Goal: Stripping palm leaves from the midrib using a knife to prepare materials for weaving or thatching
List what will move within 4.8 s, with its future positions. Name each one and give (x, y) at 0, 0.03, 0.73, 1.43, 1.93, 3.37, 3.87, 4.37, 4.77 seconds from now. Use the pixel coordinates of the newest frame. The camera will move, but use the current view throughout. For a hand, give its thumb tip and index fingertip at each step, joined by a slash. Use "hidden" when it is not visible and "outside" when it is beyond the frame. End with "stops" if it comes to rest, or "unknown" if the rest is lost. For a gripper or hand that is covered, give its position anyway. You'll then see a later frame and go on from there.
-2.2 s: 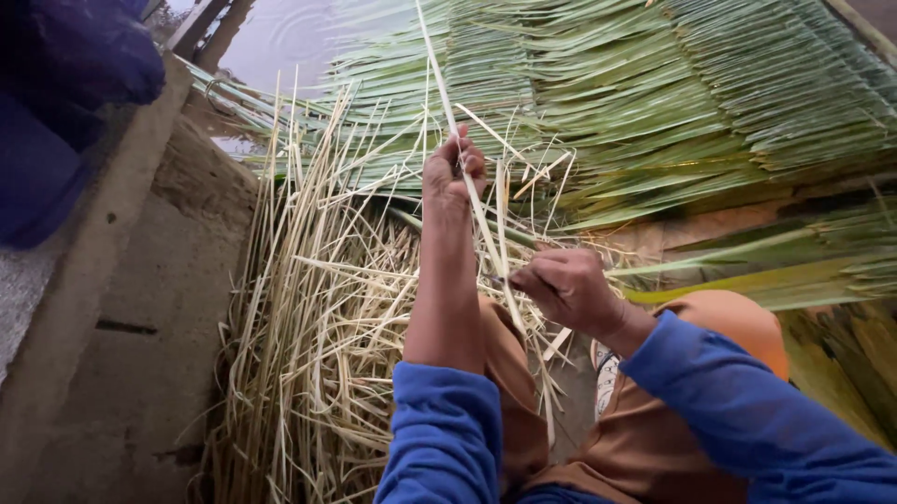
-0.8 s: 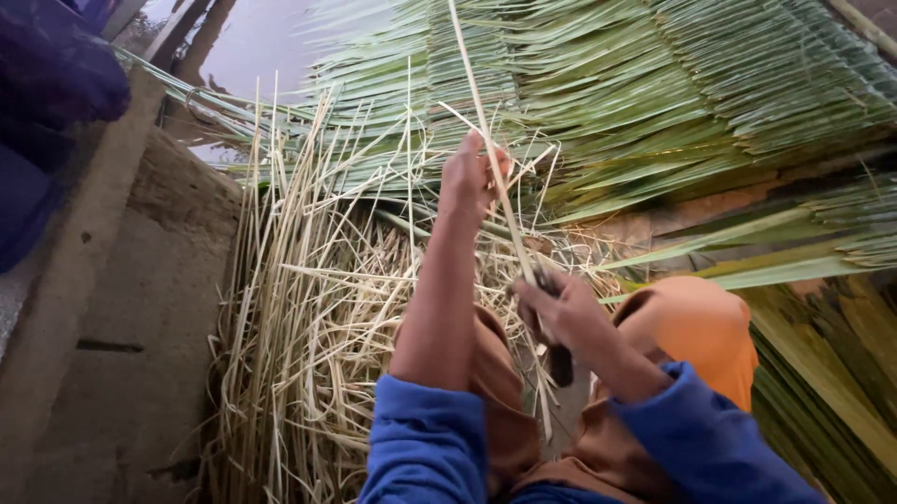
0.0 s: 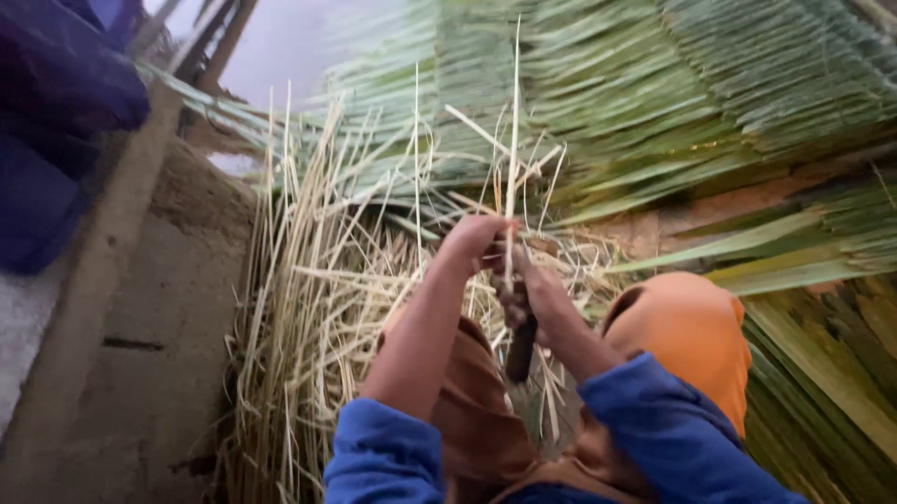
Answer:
knife with dark wooden handle: (521, 329) (521, 333) (547, 372) (476, 264) (477, 248) (498, 212) (520, 194) (504, 233) (490, 235)
long pale palm midrib strip: (512, 189) (508, 186) (463, 159) (449, 118) (455, 118) (455, 238) (469, 251) (434, 245) (439, 223)
left hand: (511, 218)/(509, 229) (509, 220)/(505, 230) (418, 277)/(421, 282) (424, 256)/(435, 256) (424, 257)/(433, 258) (404, 440)/(412, 438) unknown
right hand: (518, 249)/(505, 272) (521, 255)/(506, 278) (528, 324)/(526, 329) (444, 242)/(434, 235) (445, 228)/(435, 224) (477, 184)/(466, 190) (503, 157)/(506, 157) (482, 205)/(473, 202) (467, 211)/(456, 209)

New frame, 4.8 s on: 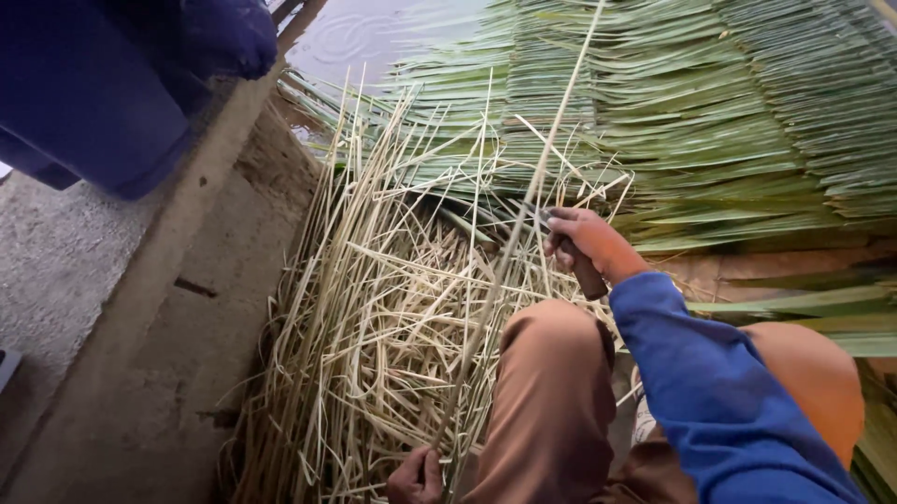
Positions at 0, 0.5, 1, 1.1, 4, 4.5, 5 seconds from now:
knife with dark wooden handle: (572, 252) (582, 236) (583, 237) (571, 246) (608, 221) (714, 136) (686, 177)
long pale palm midrib strip: (519, 231) (540, 232) (544, 235) (542, 228) (535, 287) (504, 292) (467, 299)
short pale palm shaving: hidden hidden hidden hidden hidden (662, 157) (657, 290)
right hand: (554, 224)/(541, 220) (556, 209)/(552, 206) (562, 200)/(561, 200) (552, 207)/(552, 204) (593, 180)/(597, 181) (705, 92)/(696, 89) (687, 225)/(697, 220)

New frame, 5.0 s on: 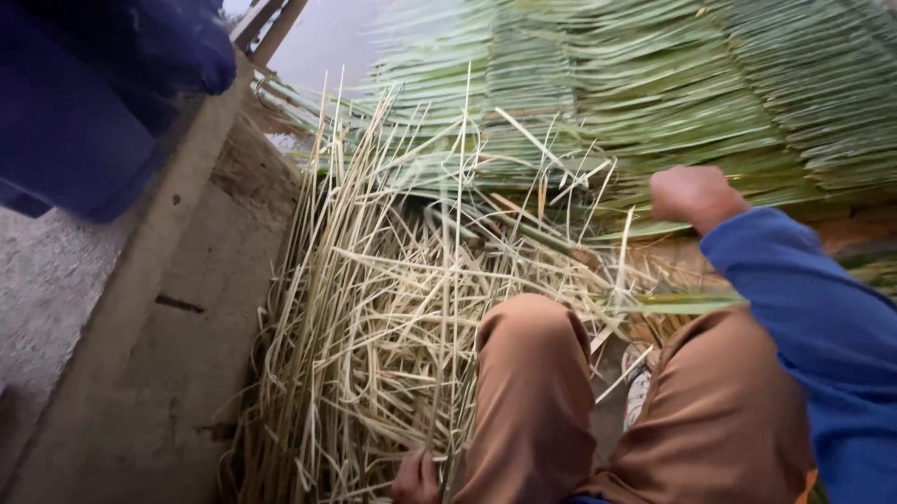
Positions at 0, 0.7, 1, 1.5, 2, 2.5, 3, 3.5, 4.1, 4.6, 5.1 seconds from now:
knife with dark wooden handle: (660, 162) (634, 209) (642, 207) (641, 209) (635, 210) (647, 222) (577, 243) (547, 232) (553, 245) (561, 355) (609, 266)
long pale palm midrib strip: (446, 294) (516, 266) (521, 258) (521, 247) (521, 247) (521, 247) hidden hidden hidden hidden hidden
thin pale palm midrib strip: (460, 203) (460, 203) (460, 203) (460, 203) (460, 203) (454, 235) (498, 207) (511, 209) (507, 212) (479, 199) (533, 184)
left hand: (431, 451)/(430, 445) (480, 379)/(481, 367) (482, 365)/(488, 365) (462, 351)/(462, 349) (448, 350)/(448, 351) (452, 254)/(453, 249) (504, 202)/(507, 201) (504, 179)/(510, 181) (495, 179)/(500, 176) (469, 179)/(478, 175) (526, 151)/(533, 138)
right hand: (664, 210)/(674, 204) (637, 225)/(654, 228) (642, 224)/(656, 224) (639, 223)/(652, 231) (634, 230)/(641, 231) (596, 198)/(606, 219) (552, 224)/(547, 232) (543, 238)/(540, 243) (542, 255)/(542, 263) (559, 370)/(553, 367) (558, 231)/(563, 230)

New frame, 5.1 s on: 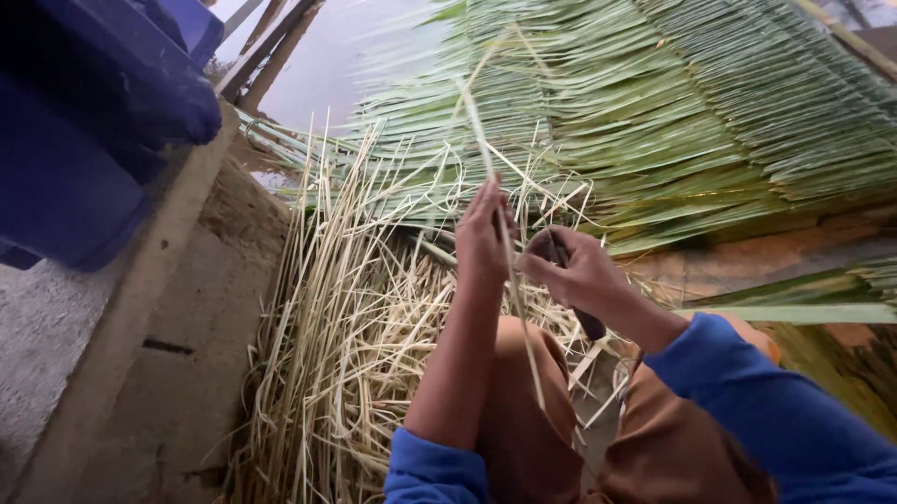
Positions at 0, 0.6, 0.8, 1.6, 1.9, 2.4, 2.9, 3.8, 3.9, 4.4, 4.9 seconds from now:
knife with dark wooden handle: (575, 291) (554, 277) (538, 288) (536, 303) (530, 304) (533, 296) (531, 293) (551, 273) (546, 274) (542, 267) (517, 288)
thin pale palm midrib strip: (499, 217) (531, 202) (523, 208) (509, 196) (510, 203) (515, 207) (502, 228) (503, 264) (499, 267) (499, 254) (492, 222)
left hand: (490, 187)/(498, 174) (507, 236)/(520, 252) (503, 264)/(507, 268) (480, 287)/(483, 284) (481, 287)/(487, 287) (478, 306)/(482, 306) (458, 358)/(462, 359) (432, 502)/(438, 486) outside/(431, 493) outside/(425, 500) (467, 333)/(476, 333)
right hand: (524, 261)/(530, 259) (519, 228)/(526, 232) (506, 245)/(513, 249) (498, 275)/(494, 278) (497, 279)/(489, 272) (502, 266)/(496, 263) (499, 264)/(492, 264) (524, 238)/(527, 240) (520, 237)/(519, 239) (518, 230)/(517, 226) (493, 252)/(495, 243)

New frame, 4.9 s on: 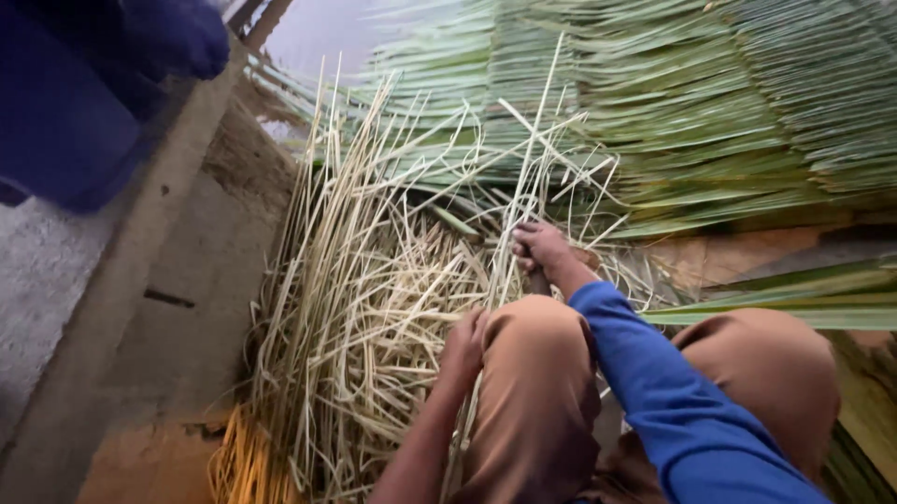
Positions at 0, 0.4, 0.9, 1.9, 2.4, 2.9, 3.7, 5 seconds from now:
knife with dark wooden handle: (535, 273) (541, 285) (552, 264) (557, 273) (568, 259) (535, 281) (524, 292) (677, 240)
thin pale palm midrib strip: (516, 203) (525, 180) (534, 214) (515, 261) (515, 279) (483, 303) (484, 273) hidden
left hand: (484, 317)/(492, 317) (497, 295)/(499, 292) (461, 368)/(470, 359) (431, 469)/(443, 462) unknown
right hand: (513, 234)/(515, 225) (515, 242)/(514, 236) (537, 222)/(539, 225) (530, 232)/(531, 236) (533, 221)/(532, 220) (495, 245)/(493, 243) (507, 289)/(500, 278) (628, 226)/(642, 231)

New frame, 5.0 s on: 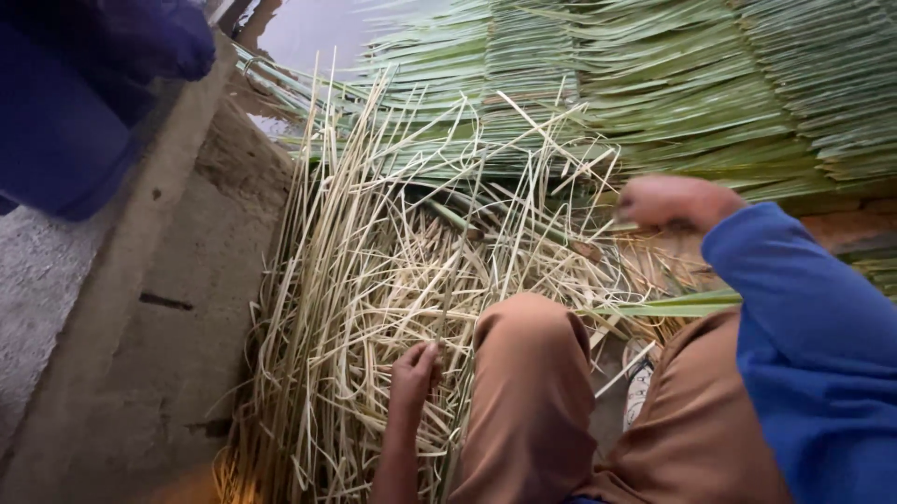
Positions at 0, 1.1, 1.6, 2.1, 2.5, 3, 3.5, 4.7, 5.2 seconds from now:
knife with dark wooden handle: (670, 227) (556, 227) (567, 250) (562, 268) (563, 270) (576, 254) (610, 231) (561, 280) (568, 282)
left hand: (433, 350)/(441, 346) (485, 252)/(491, 243) (495, 250)/(504, 245) (490, 254)/(498, 252) (489, 252)/(496, 249) (495, 266)/(502, 263) (479, 268)/(478, 262) (488, 256)/(495, 256) (492, 259)/(500, 261)
right hand: (620, 214)/(635, 218) (528, 179)/(517, 185) (527, 211)/(514, 206) (514, 234)/(504, 236) (516, 245)/(498, 240) (528, 226)/(515, 225) (564, 186)/(550, 174) (515, 245)/(503, 242) (520, 254)/(504, 247)

